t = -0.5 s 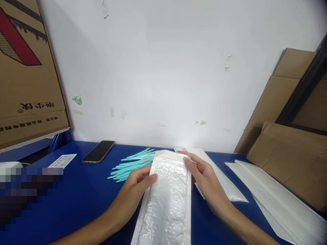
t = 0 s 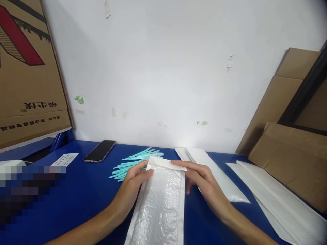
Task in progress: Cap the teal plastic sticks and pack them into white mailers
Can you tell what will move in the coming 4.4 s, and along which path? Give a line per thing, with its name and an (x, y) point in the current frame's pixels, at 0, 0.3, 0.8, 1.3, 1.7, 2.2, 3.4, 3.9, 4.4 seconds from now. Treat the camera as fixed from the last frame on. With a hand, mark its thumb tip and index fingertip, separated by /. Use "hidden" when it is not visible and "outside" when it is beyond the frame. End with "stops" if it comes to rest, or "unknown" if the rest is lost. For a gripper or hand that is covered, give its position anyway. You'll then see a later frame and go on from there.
white bubble mailer: (160, 206) (159, 207) (157, 209) (163, 212) (164, 215) (163, 216) (154, 211) (155, 208) (166, 207)
left hand: (156, 169)/(159, 165) (152, 166)/(158, 165) (160, 165)/(154, 175) (158, 179)/(165, 176) (164, 191)/(167, 179) (160, 188)/(170, 184) (153, 176)/(156, 184) unknown
right hand: (184, 167)/(172, 164) (182, 167)/(171, 169) (175, 175)/(169, 169) (183, 172)/(173, 161) (180, 176)/(170, 165) (172, 177)/(167, 175) (166, 189)/(161, 175) (174, 175)/(167, 178) (178, 170)/(180, 184)

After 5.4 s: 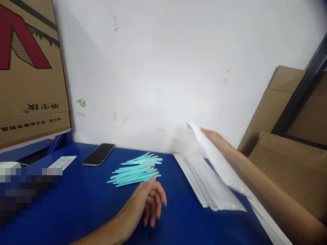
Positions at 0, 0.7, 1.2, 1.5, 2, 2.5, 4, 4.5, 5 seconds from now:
white bubble mailer: hidden (181, 186) (185, 182) (184, 178) (179, 176) (176, 176) stops
stack of white mailers: (208, 182) (208, 182) (208, 182) (208, 182) (208, 182) (208, 182) (212, 183) (211, 182) (220, 177)
left hand: (155, 172)/(165, 203) (157, 176)/(167, 211) (159, 178)/(167, 212) (158, 178)/(167, 213) (158, 178)/(167, 214) (160, 181)/(168, 216) (169, 190)/(169, 225) (170, 191)/(171, 226) (171, 193)/(171, 227)

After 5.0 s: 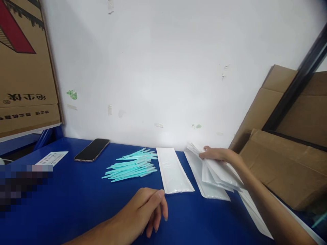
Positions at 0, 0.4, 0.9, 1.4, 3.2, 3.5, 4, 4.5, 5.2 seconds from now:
white bubble mailer: (173, 171) (173, 171) (173, 171) (179, 171) (185, 158) stops
stack of white mailers: (215, 171) (208, 177) (208, 171) (212, 170) stops
white bubble mailer: (282, 211) (282, 211) (282, 211) (282, 211) hidden (185, 180) (182, 190) stops
bunch of teal plastic sticks: (130, 172) (130, 172) (130, 172) (130, 172) (136, 173) (137, 177) (151, 168) (157, 184) (157, 185)
left hand: (167, 187)/(167, 220) (167, 189)/(167, 222) (167, 190)/(167, 224) (152, 174)/(150, 185) (129, 179)/(132, 175) (128, 188)/(130, 185) (158, 166)/(157, 177) (163, 176)/(166, 192) (161, 178)/(162, 193)
right hand: (204, 153)/(206, 151) (195, 163)/(197, 159) (188, 154)/(196, 144) (167, 169)/(171, 157) unknown

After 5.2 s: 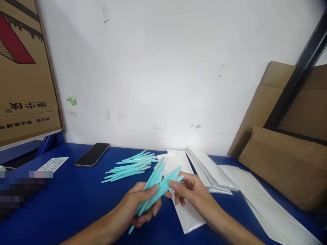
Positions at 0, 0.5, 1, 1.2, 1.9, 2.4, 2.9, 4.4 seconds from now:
bunch of teal plastic sticks: (155, 189) (155, 189) (139, 169) (135, 164) (135, 165) (135, 166) (135, 166) (139, 168)
right hand: (170, 182)/(171, 192) (171, 183)/(171, 195) (175, 175)/(170, 168) (174, 176)/(169, 172) (172, 179)/(168, 180) (172, 181)/(168, 185) (170, 183)/(167, 188) outside

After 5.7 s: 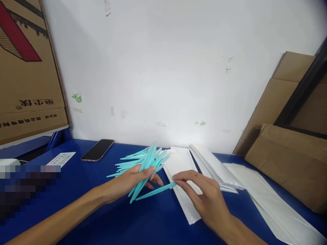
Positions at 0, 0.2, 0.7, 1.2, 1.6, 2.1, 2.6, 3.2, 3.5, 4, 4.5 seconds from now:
bunch of teal plastic sticks: (146, 170) (155, 177) (158, 184) (146, 191) (150, 189) (150, 178) (148, 188) (152, 193) (151, 195) (152, 198) (153, 199)
left hand: (157, 166)/(160, 184) (166, 178)/(159, 195) (171, 186)/(156, 201) (165, 194)/(160, 196) (170, 196)/(162, 202) (165, 177)/(154, 193) (161, 179)/(157, 198) (161, 193)/(159, 218) (158, 203)/(156, 219) (153, 212)/(158, 228) (152, 214)/(158, 231)
right hand: (180, 183)/(174, 181) (180, 177)/(179, 176) (176, 155)/(166, 136) (128, 169)/(113, 179) (142, 163)/(129, 151) (154, 139)/(141, 137) (157, 176)/(154, 164) (165, 180)/(159, 174) (161, 187)/(156, 180) (159, 187)/(156, 186) (157, 188)/(157, 193)

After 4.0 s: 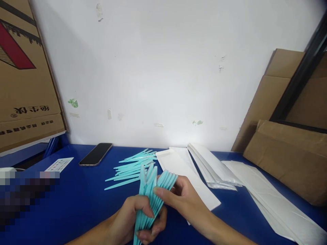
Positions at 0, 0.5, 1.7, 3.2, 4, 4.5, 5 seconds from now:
white bubble mailer: (179, 178) (179, 178) (179, 178) (165, 171) (159, 177) (159, 177) (158, 181)
bunch of teal plastic sticks: (150, 199) (151, 201) (146, 185) (125, 152) (125, 156) (128, 161) hidden
left hand: (151, 213)/(156, 230) (150, 216)/(156, 233) (164, 179)/(153, 199) (114, 153)/(122, 152) (113, 153)/(119, 152) (118, 157)/(126, 155) (124, 163)/(143, 154)
right hand: (156, 188)/(154, 187) (154, 189)/(155, 195) (175, 163)/(164, 157) (175, 189)/(153, 167) (176, 197)/(152, 173) (175, 197)/(151, 175) (170, 200)/(148, 180)

